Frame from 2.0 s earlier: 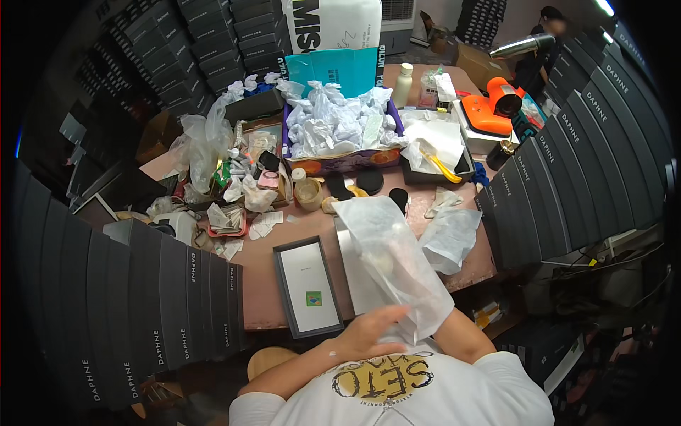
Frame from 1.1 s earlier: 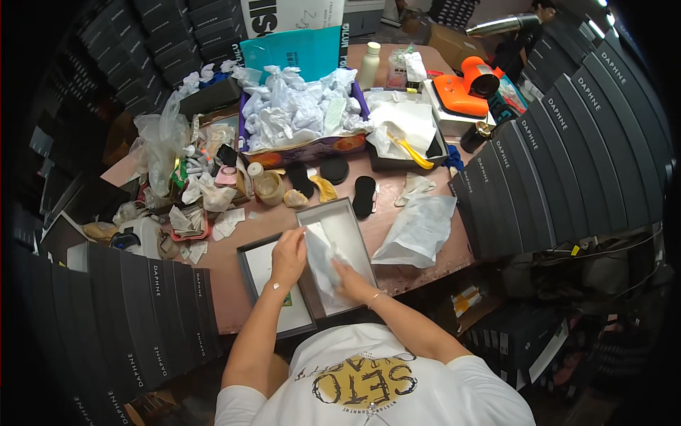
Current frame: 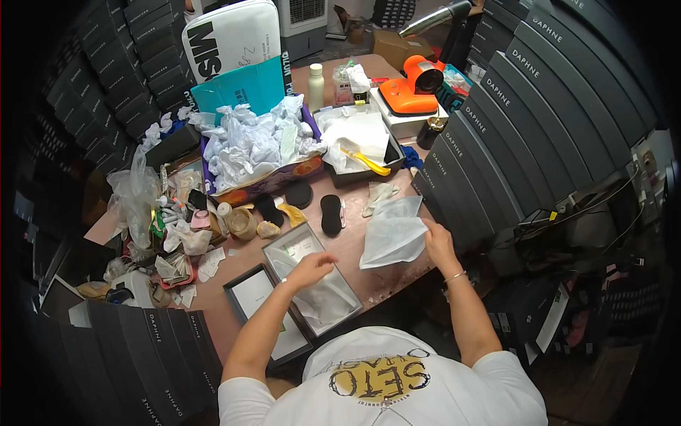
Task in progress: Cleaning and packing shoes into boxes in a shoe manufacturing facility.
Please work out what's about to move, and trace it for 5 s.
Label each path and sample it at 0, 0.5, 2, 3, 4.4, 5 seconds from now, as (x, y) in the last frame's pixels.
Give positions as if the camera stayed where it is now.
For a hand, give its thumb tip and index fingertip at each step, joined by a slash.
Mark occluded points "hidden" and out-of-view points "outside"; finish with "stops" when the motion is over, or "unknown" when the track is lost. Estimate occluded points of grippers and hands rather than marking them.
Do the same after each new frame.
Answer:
shoe in white dust bag: (394, 234) (408, 264) (321, 264) (321, 264) hidden hidden
gray shoebox base: (312, 281) (312, 281) (312, 281) (319, 271) (307, 294) hidden
gray shoebox lid: (263, 313) (263, 313) (263, 313) (268, 321) (304, 284) hidden
left hand: (334, 266)/(336, 261) (391, 280)/(391, 256) (306, 261)/(300, 254) (304, 313)/(289, 311) (289, 310)/(290, 307) (504, 67)/(524, 35)
right hand: (424, 229)/(419, 220) (415, 334)/(405, 335) (336, 271)/(332, 258) (313, 244)/(298, 218) (310, 273)/(317, 264) (586, 303)/(658, 280)

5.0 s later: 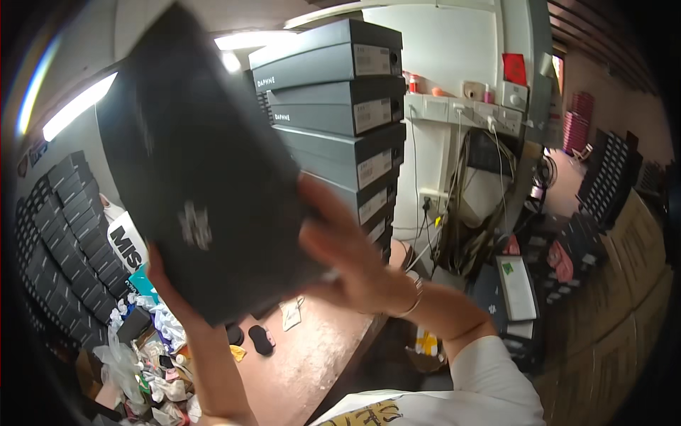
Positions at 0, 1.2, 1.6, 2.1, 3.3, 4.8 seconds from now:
gray shoebox base: hidden hidden hidden hidden (263, 405) (230, 405)
gray shoebox lid: hidden hidden hidden hidden (251, 416) outside
left hand: (146, 247)/(165, 213) outside outside outside outside outside/(259, 420)

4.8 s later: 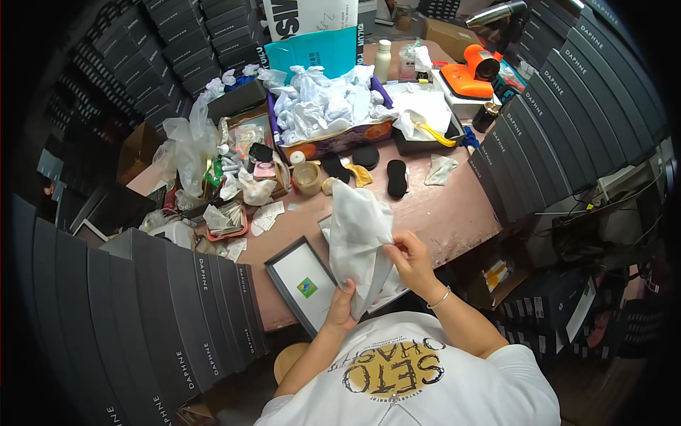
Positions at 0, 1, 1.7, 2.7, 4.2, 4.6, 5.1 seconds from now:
black pointed high-heel shoe: (355, 240) (334, 268) (345, 258) (372, 295) (334, 289) (338, 302) (338, 298)
white dust bag: (359, 236) (333, 263) (340, 254) (286, 230) stops
left hand: (348, 280)/(362, 269) (309, 262)/(333, 251) (291, 282)/(303, 266) (375, 284)/(384, 283) (328, 300)/(330, 284) (305, 273)/(315, 263) (311, 268)/(309, 258)
right hand: (385, 253)/(386, 244) (367, 274)/(367, 272) (364, 274)/(359, 261) (382, 287)/(379, 261) (330, 300)/(324, 288) (323, 313)/(331, 304) (323, 313)/(330, 304)

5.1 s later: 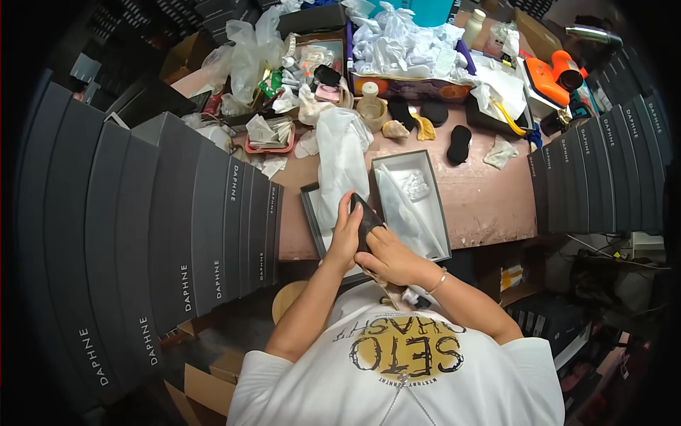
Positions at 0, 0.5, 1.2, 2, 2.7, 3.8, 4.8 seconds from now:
black pointed high-heel shoe: (375, 245) (383, 238) (383, 240) (397, 236) (397, 233) (317, 200) (319, 194)
black pointed high-heel shoe: hidden hidden hidden hidden hidden (385, 211) (442, 177)
white dust bag: (405, 216) (405, 216) (405, 216) (405, 216) (405, 216) (388, 209) (457, 177)
crumpled white paper wad: (415, 186) (415, 186) (415, 186) (415, 186) (403, 231) hidden hidden
left hand: (357, 205)/(355, 194) (368, 192)/(370, 186) (376, 194)/(366, 178) (385, 238)/(396, 238) (404, 264)/(392, 235) (315, 205)/(309, 203) (404, 220)/(401, 193)
right hand: (357, 256)/(365, 249) (360, 219)/(369, 227) (371, 216)/(373, 222) (420, 246)/(407, 247) (415, 242)/(414, 224) (392, 246)/(402, 216) (444, 193)/(451, 173)

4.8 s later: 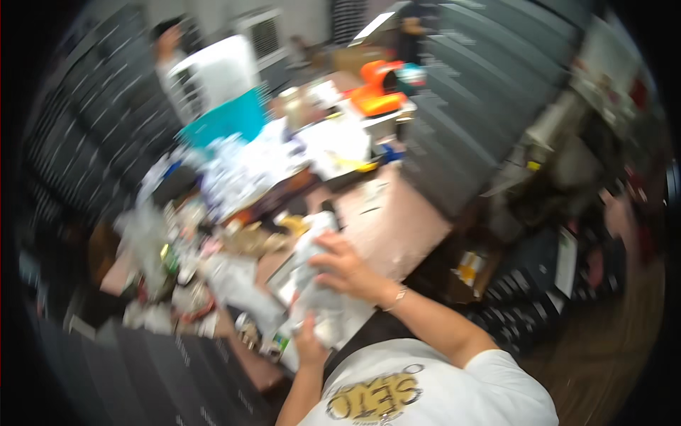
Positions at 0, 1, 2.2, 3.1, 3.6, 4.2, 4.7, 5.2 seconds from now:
black pointed high-heel shoe: (314, 266) (366, 334) (319, 342) (303, 334) (319, 343) (331, 341) (320, 340) (319, 339)
white dust bag: (314, 264) (352, 356) (307, 291) stops
crumpled white paper wad: hidden hidden (316, 342) (306, 287) stops
left hand: (311, 315)/(298, 296) (302, 353)/(322, 341) (338, 365)/(331, 344) (337, 342)/(310, 333) (281, 321)/(287, 320) (292, 309)/(296, 301) (285, 311)/(287, 307) (315, 336)/(309, 327)
right hand: (318, 279)/(312, 262) (373, 342)/(364, 315) (332, 351)/(320, 335) (291, 344)/(296, 332) (295, 355)/(310, 343) (320, 344)/(316, 331) (295, 336)/(314, 329) (316, 338)/(310, 336)

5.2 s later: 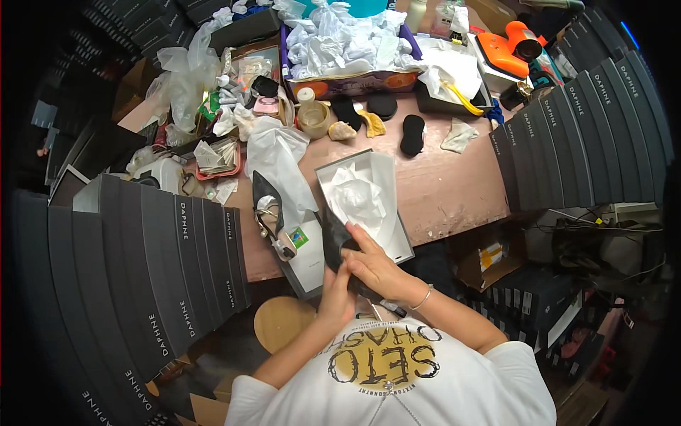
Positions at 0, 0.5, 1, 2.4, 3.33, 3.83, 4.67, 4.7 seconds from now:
black pointed high-heel shoe: (349, 261) (332, 264) (340, 247) (318, 185) (284, 180) (269, 197) (283, 203) (287, 202)
crumpled white paper wad: (353, 195) (353, 189) (334, 245) hidden hidden hidden hidden hidden
black oval sponge pad: (412, 135) (412, 135) (412, 135) (412, 135) (324, 222) (354, 239) (311, 239) (309, 240)
left hand: (347, 256)/(341, 241) (335, 276)/(333, 261) (351, 264)/(341, 245) (336, 197)/(337, 194) (273, 179)/(307, 178) (244, 204)/(285, 197) (260, 208)/(302, 204) (263, 209)/(304, 204)
right hand: (350, 261)/(340, 252) (350, 204)/(353, 189) (338, 258)/(342, 239) (410, 133)/(424, 121) (345, 238)/(328, 218) (364, 253)/(346, 232) (333, 260)/(312, 239) (322, 254)/(299, 234)

